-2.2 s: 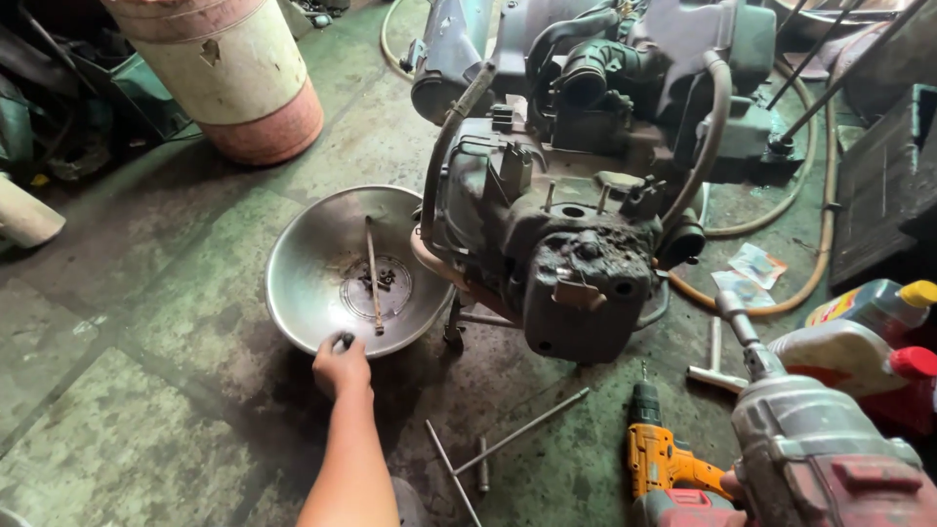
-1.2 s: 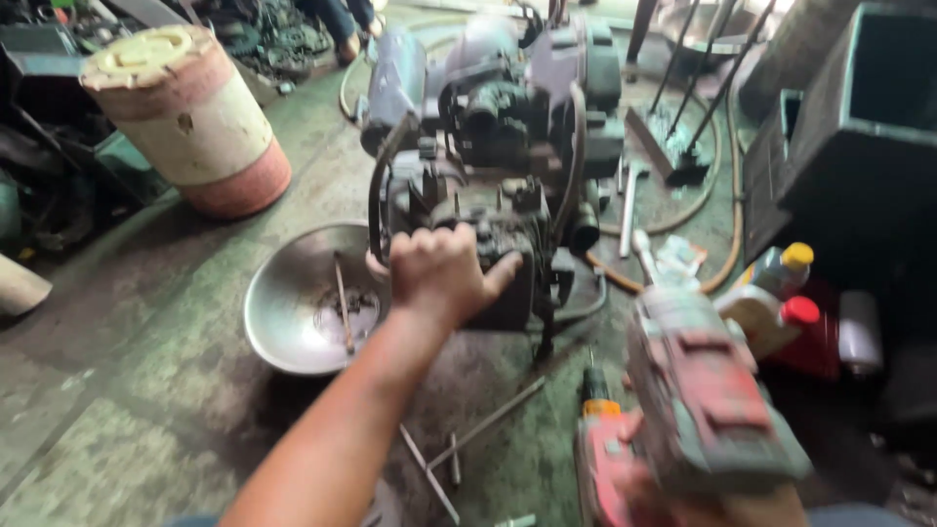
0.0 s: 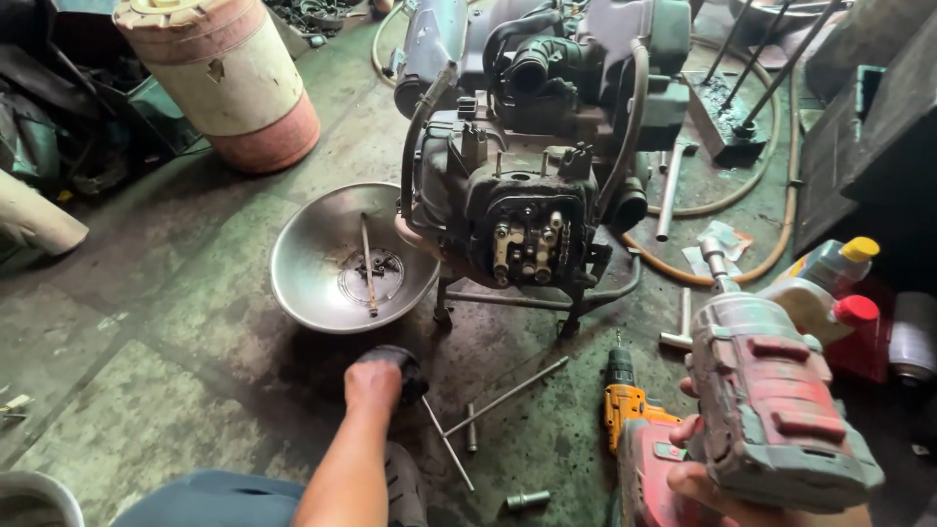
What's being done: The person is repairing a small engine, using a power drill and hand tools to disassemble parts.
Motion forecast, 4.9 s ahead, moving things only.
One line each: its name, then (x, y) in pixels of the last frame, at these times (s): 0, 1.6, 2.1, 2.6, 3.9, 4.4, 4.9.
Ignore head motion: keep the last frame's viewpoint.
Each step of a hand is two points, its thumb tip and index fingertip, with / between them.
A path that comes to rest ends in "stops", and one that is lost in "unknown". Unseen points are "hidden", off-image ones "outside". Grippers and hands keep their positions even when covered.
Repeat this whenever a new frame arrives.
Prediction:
red and grey cordless impact wrench: (761, 403) hidden hidden (687, 344) (646, 257) (652, 258) (655, 261)
dark metal valve cover: (392, 373) (395, 406) stops
curved grey rubber breather hose: (634, 124) (651, 129) (643, 126) (655, 114) stops
left hand: (389, 375)/(391, 379) (687, 215)/(672, 237) (653, 210)/(667, 249) (636, 291)/(652, 303) (638, 258)/(657, 254) unknown

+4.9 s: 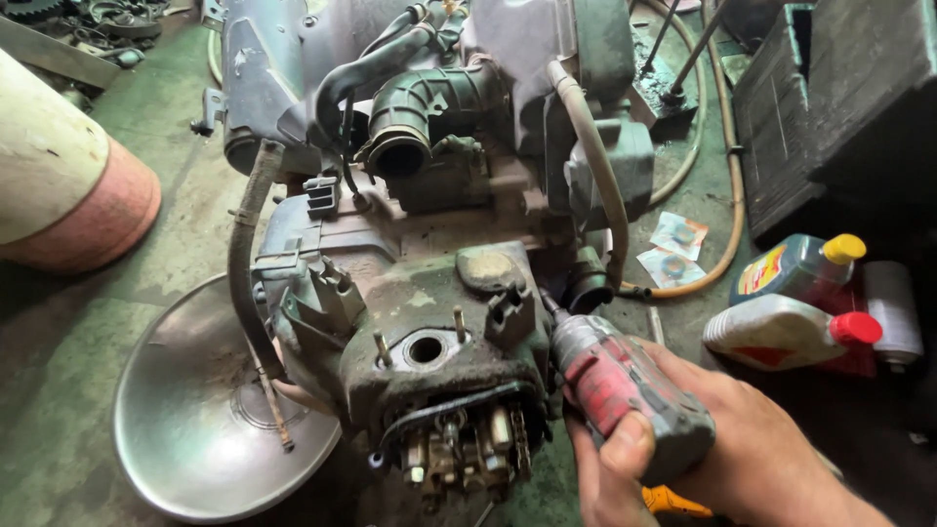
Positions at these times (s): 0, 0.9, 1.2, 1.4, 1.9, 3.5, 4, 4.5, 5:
red and grey cordless impact wrench: (627, 392) (613, 407) (609, 406) (610, 414) (738, 489) (776, 488) outside outside outside
left hand: (607, 470)/(568, 398) (616, 445)/(609, 380) (637, 448)/(600, 384) (648, 461)/(598, 389) outside/(629, 432) (326, 424)/(327, 409) outside/(324, 524) outside outside/(465, 526)
right hand: (626, 446)/(611, 353) (619, 455)/(613, 364) (613, 465)/(610, 377) (621, 481)/(614, 404) outside/(687, 457) (799, 514)/outside unknown

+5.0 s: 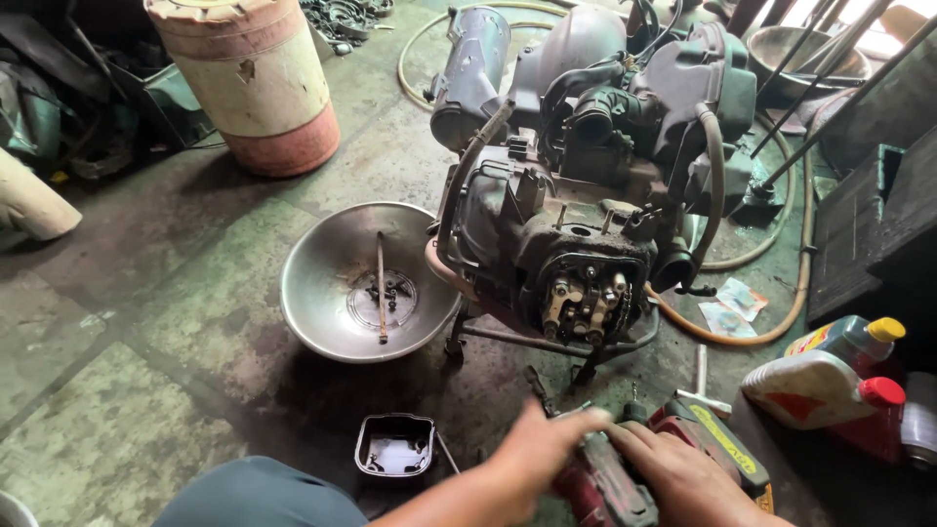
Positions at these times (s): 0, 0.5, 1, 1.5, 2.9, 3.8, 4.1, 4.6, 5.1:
red and grey cordless impact wrench: (608, 476) (554, 481) (536, 429) (539, 407) (539, 401) (537, 394) stops
left hand: (588, 417)/(548, 388) (576, 443)/(568, 377) (543, 388)/(531, 346) (547, 431)/(514, 385) (531, 432)/(518, 378) (535, 424)/(509, 376) (535, 424)/(508, 376) (531, 428)/(511, 375) (526, 425)/(508, 363)
right hand: (639, 493)/(610, 419) outside/(576, 461) (552, 452)/(559, 411) (557, 430)/(559, 391) (555, 432)/(553, 401) (550, 407)/(551, 378) (548, 412)/(547, 356) (547, 418)/(544, 356) (545, 419)/(548, 386)

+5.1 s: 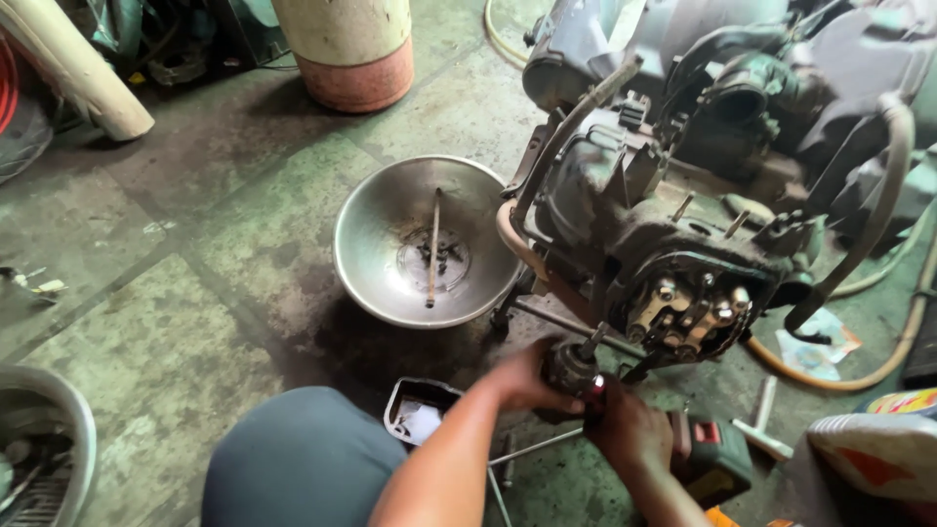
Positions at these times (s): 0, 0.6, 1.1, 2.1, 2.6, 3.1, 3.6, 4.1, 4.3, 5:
red and grey cordless impact wrench: (583, 384) (577, 389) (589, 408) (585, 414) (582, 455) (567, 440) (623, 461) (652, 478) (651, 491) (657, 496)
long steel T-handle socket wrench: (536, 446) (536, 446) (536, 446) (536, 446) (536, 446) (536, 446) (582, 403) (586, 431) (581, 438) (579, 418)
left hand: (570, 415)/(559, 345) (528, 327)/(534, 359) (548, 336)/(565, 356) (549, 356)/(570, 362) (570, 347)/(563, 351) (571, 373)/(561, 373) (531, 429)/(528, 412) (514, 448)/(515, 444) (503, 453)/(503, 456) (498, 429)/(499, 417)
right hand: (590, 412)/(600, 380) (583, 401)/(586, 413) (594, 399)/(586, 417) (593, 424)/(590, 433) (578, 493)/(584, 480) (581, 514)/(579, 486) (609, 488)/(620, 467) (631, 492)/(653, 453) (665, 504)/(679, 477) (657, 504)/(670, 484)

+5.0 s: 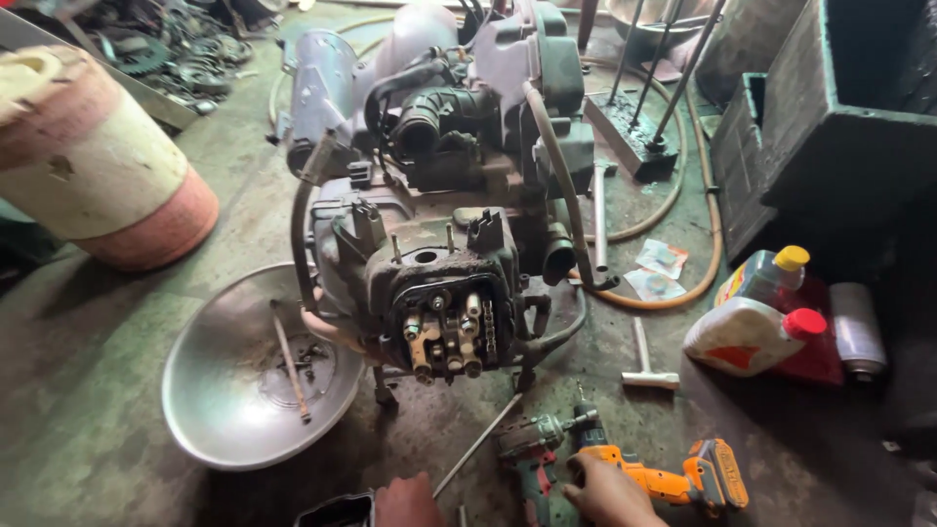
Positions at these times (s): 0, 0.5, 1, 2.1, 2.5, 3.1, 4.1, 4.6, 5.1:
long steel T-handle socket wrench: (468, 452) outside (733, 516) (618, 489) (625, 492) outside outside outside outside
black rubber gasket: (447, 283) (447, 283) (447, 283) (447, 283) (447, 283) (447, 283) (429, 290) (419, 295) (457, 357)
left hand: (423, 498)/(421, 486) outside/(386, 519) (255, 445)/(271, 406) (312, 508)/(309, 443) (317, 508)/(313, 442) (318, 499)/(315, 436) (378, 331)/(365, 294) (377, 328)/(366, 316) (447, 394)/(442, 360)
right hand: (563, 492)/(572, 464) (471, 503)/(476, 453) (644, 446)/(618, 421) (626, 482)/(613, 462) (667, 463)/(639, 472) (627, 486)/(598, 459) (630, 489)/(602, 462) (620, 485)/(585, 465) (631, 481)/(597, 458)

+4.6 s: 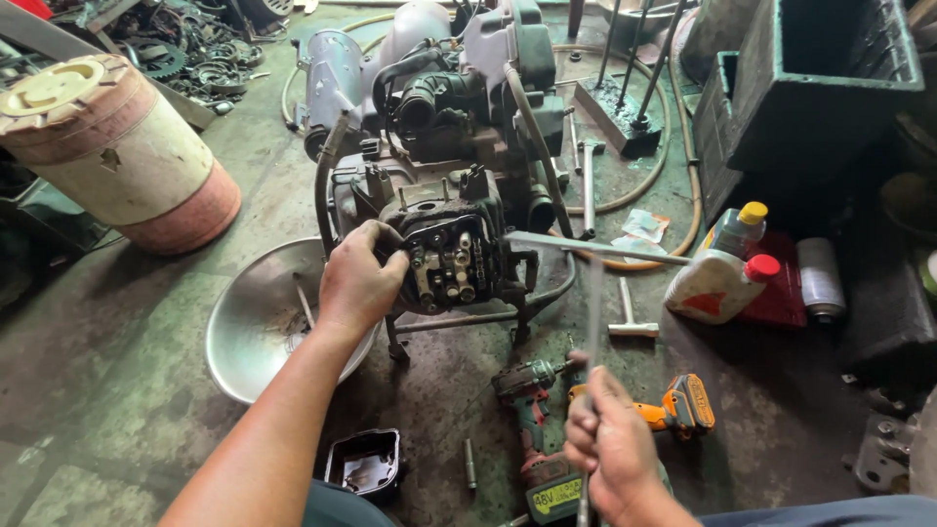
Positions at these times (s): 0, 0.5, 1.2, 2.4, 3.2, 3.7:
long steel T-handle socket wrench: (594, 334) (606, 332) (607, 322) (653, 316) (604, 335) (635, 295)
black rubber gasket: (436, 222) (469, 259) (437, 231) (430, 363) (307, 288) (307, 288)
left hand: (404, 253)/(394, 245) (462, 293)/(457, 270) (434, 278)/(391, 249) (451, 373)/(434, 363) (297, 346)/(271, 311) (300, 356)/(278, 320)
right hand: (602, 369)/(575, 361) (611, 367)/(584, 356) (610, 364)/(587, 349) (653, 345)/(629, 337) (616, 369)/(597, 359) (620, 347)/(602, 329)

